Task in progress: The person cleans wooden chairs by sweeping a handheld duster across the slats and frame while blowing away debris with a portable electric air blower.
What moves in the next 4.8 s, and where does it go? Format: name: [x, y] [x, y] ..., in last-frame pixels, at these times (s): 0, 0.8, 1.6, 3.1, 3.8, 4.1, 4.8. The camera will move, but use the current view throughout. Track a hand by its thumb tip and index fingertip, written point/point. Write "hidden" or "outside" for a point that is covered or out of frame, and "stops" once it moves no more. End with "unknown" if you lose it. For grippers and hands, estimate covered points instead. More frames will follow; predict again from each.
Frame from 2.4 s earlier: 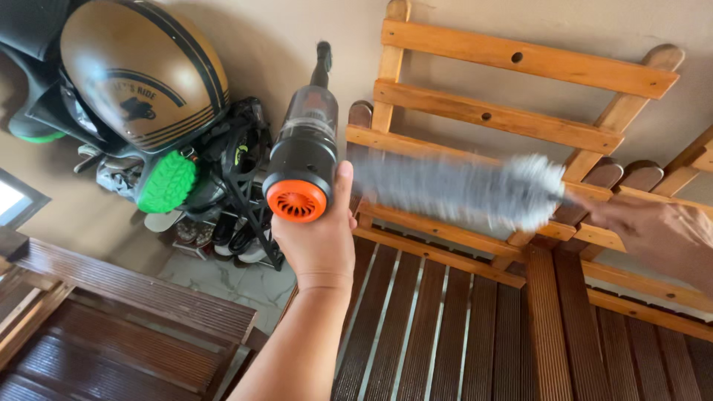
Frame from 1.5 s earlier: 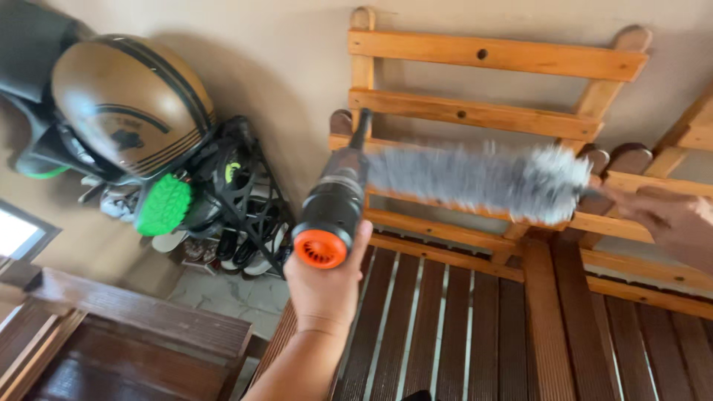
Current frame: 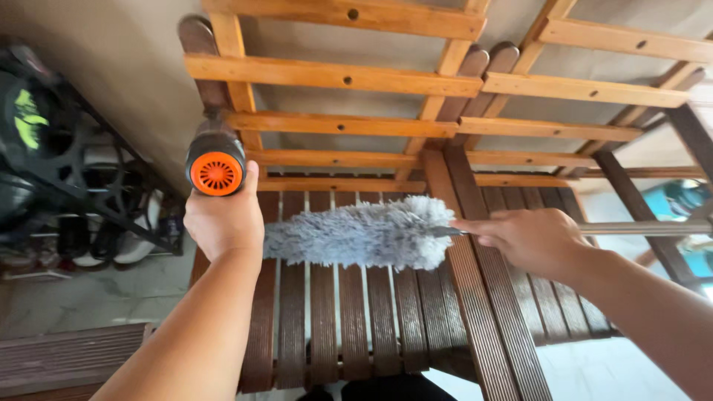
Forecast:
black and orange portable air blower: [216, 154] [326, 150] [339, 128] [275, 170] [281, 181] [271, 189] [266, 183]
gray fluffy duster with metal handle: [373, 234] [388, 236] [425, 259] [404, 256] [395, 255] [407, 261] [411, 250]
left hand: [254, 159]/[220, 185] [354, 167]/[320, 171] [372, 147]/[335, 161] [317, 173]/[306, 199] [303, 165]/[309, 182] [273, 161]/[303, 185] [267, 154]/[304, 167]
right hand: [483, 242]/[454, 225] [488, 251]/[458, 230] [521, 272]/[494, 255] [505, 257]/[474, 241] [494, 258]/[464, 241] [502, 260]/[469, 242] [512, 246]/[482, 235]

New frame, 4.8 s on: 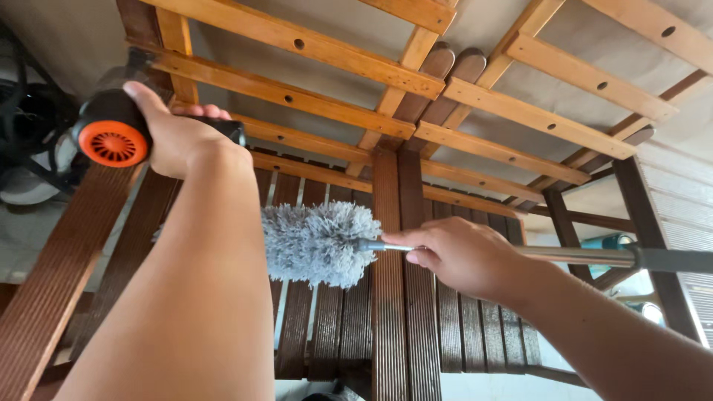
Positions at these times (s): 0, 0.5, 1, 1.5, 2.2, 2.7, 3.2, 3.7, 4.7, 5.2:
black and orange portable air blower: [119, 118] [112, 109] [87, 106] [157, 125] [237, 146] [224, 135] [285, 153] [368, 163] [248, 106] [269, 170]
gray fluffy duster with metal handle: [303, 243] [304, 243] [319, 255] [325, 262] [350, 271] [342, 267] [329, 271] [334, 277] [303, 276] [301, 262]
left hand: [126, 79]/[184, 112] [115, 73]/[169, 102] [87, 74]/[150, 107] [149, 84]/[174, 86] [243, 119]/[279, 127] [232, 108]/[244, 115] [306, 132]/[321, 155] [373, 183]/[350, 177] [274, 136]/[222, 133] [224, 175]/[238, 161]
right hand: [412, 262]/[387, 243] [411, 263]/[386, 241] [428, 278]/[403, 256] [434, 280]/[401, 259] [434, 288]/[406, 269] [432, 285]/[405, 265] [436, 287]/[405, 269] [434, 290]/[402, 272] [413, 292]/[382, 272] [419, 287]/[389, 267]

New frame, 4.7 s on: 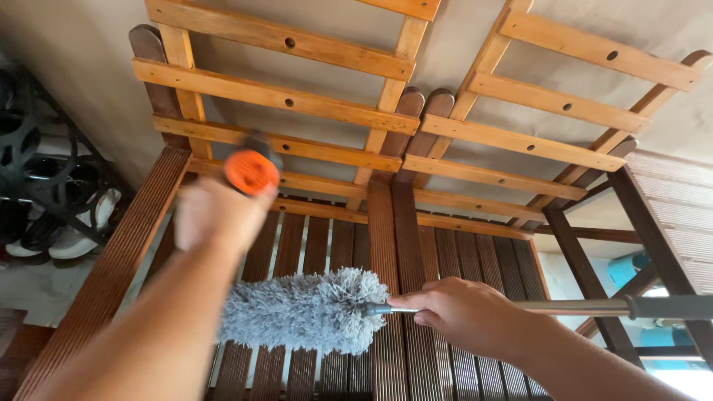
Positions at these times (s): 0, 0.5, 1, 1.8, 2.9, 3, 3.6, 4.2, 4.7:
black and orange portable air blower: [253, 163] [276, 215] [334, 197] [281, 205] [229, 204] [209, 196] [163, 184] [169, 182] [232, 193]
gray fluffy duster with metal handle: [310, 312] [307, 299] [317, 295] [307, 301] [301, 302] [303, 302] [303, 299] [306, 299] [330, 304]
left hand: [277, 186]/[232, 188] [236, 224]/[247, 210] [305, 191]/[312, 192] [238, 208]/[255, 199] [220, 234]/[210, 222] [227, 229]/[206, 221] [213, 197]/[207, 209] [214, 183]/[205, 190] [271, 182]/[263, 188]
right hand: [413, 321]/[384, 303] [419, 315]/[391, 297] [420, 316]/[395, 298] [413, 312]/[387, 300] [409, 305]/[380, 288] [409, 304]/[380, 288] [411, 302]/[380, 287] [410, 305]/[381, 289] [426, 309]/[397, 294]

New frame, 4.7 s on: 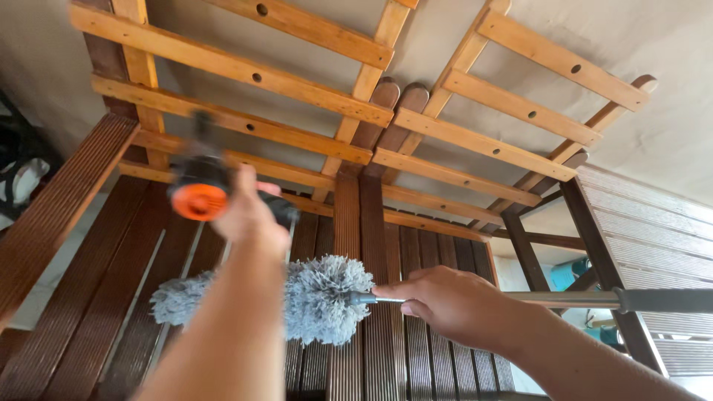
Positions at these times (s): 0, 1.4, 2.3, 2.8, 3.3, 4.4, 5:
black and orange portable air blower: [202, 178] [191, 88] [143, 162] [102, 159] [207, 183] [256, 172] [244, 176]
gray fluffy duster with metal handle: [303, 300] [253, 310] [257, 298] [261, 294] [258, 297] [285, 298] [293, 298]
left hand: [246, 170]/[236, 176] [200, 137]/[156, 136] [183, 162]/[185, 184] [146, 151]/[157, 173] [234, 162]/[250, 178] [288, 156]/[299, 172] [280, 156]/[291, 174]
right hand: [402, 307]/[372, 292] [370, 302]/[337, 291] [366, 298]/[335, 282] [370, 294]/[340, 280] [382, 302]/[350, 285] [402, 306]/[370, 291] [406, 309]/[375, 293]

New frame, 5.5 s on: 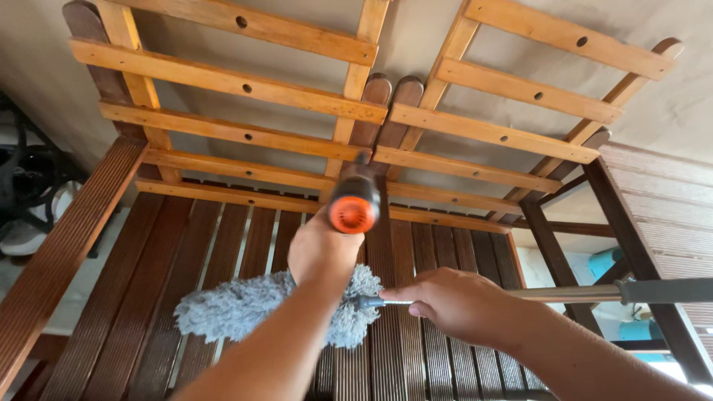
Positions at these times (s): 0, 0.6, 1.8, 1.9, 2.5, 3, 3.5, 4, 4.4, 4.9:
black and orange portable air blower: [355, 195] [279, 213] [307, 196] [298, 196] [223, 202] [283, 221] [284, 218] [123, 183] [136, 188] [177, 197]
gray fluffy duster with metal handle: [292, 309] [290, 308] [284, 289] [283, 288] [277, 295] [285, 298] [274, 301] [252, 299] [251, 298] [281, 294]
left hand: [355, 220]/[338, 212] [246, 213]/[256, 207] [274, 191]/[284, 188] [261, 195]/[273, 188] [226, 244]/[204, 223] [263, 247]/[265, 231] [261, 254]/[261, 241] [155, 223]/[115, 216] [185, 195]/[176, 200] [218, 176]/[223, 187]
right hand: [411, 310]/[378, 296] [403, 313]/[375, 302] [388, 297]/[356, 281] [387, 294]/[355, 279] [386, 293]/[355, 281] [392, 295]/[360, 284] [376, 294]/[347, 283] [361, 290]/[335, 278] [359, 289]/[330, 277] [374, 290]/[347, 278]

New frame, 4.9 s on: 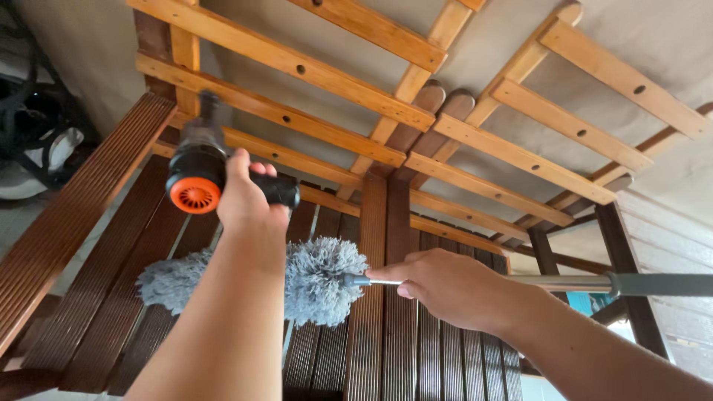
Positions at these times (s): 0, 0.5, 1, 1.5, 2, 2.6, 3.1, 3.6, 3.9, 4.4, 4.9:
black and orange portable air blower: [200, 165] [273, 165] [288, 175] [141, 125] [77, 182] [116, 191] [190, 214] [115, 201] [100, 170] [168, 117] [198, 140]
gray fluffy duster with metal handle: [299, 281] [314, 286] [332, 280] [335, 110] [312, 97] [342, 117] [359, 150] [301, 116] [318, 183] [262, 259] [259, 256]
left hand: [245, 151]/[247, 162] [307, 141]/[321, 158] [325, 156]/[333, 172] [214, 118]/[217, 139] [156, 179]/[162, 200] [188, 201]/[190, 213] [244, 223]/[242, 242] [173, 220]/[165, 235] [143, 200]/[133, 217] [180, 149]/[146, 150] [194, 172]/[174, 174]
right hand: [396, 291]/[366, 276] [431, 306]/[397, 289] [442, 305]/[409, 286] [467, 164]/[454, 165] [439, 103]/[399, 97] [436, 112]/[409, 97] [443, 155]/[419, 142] [422, 154]/[382, 137] [418, 207]/[401, 199] [371, 282]/[343, 261] [365, 282]/[346, 264]

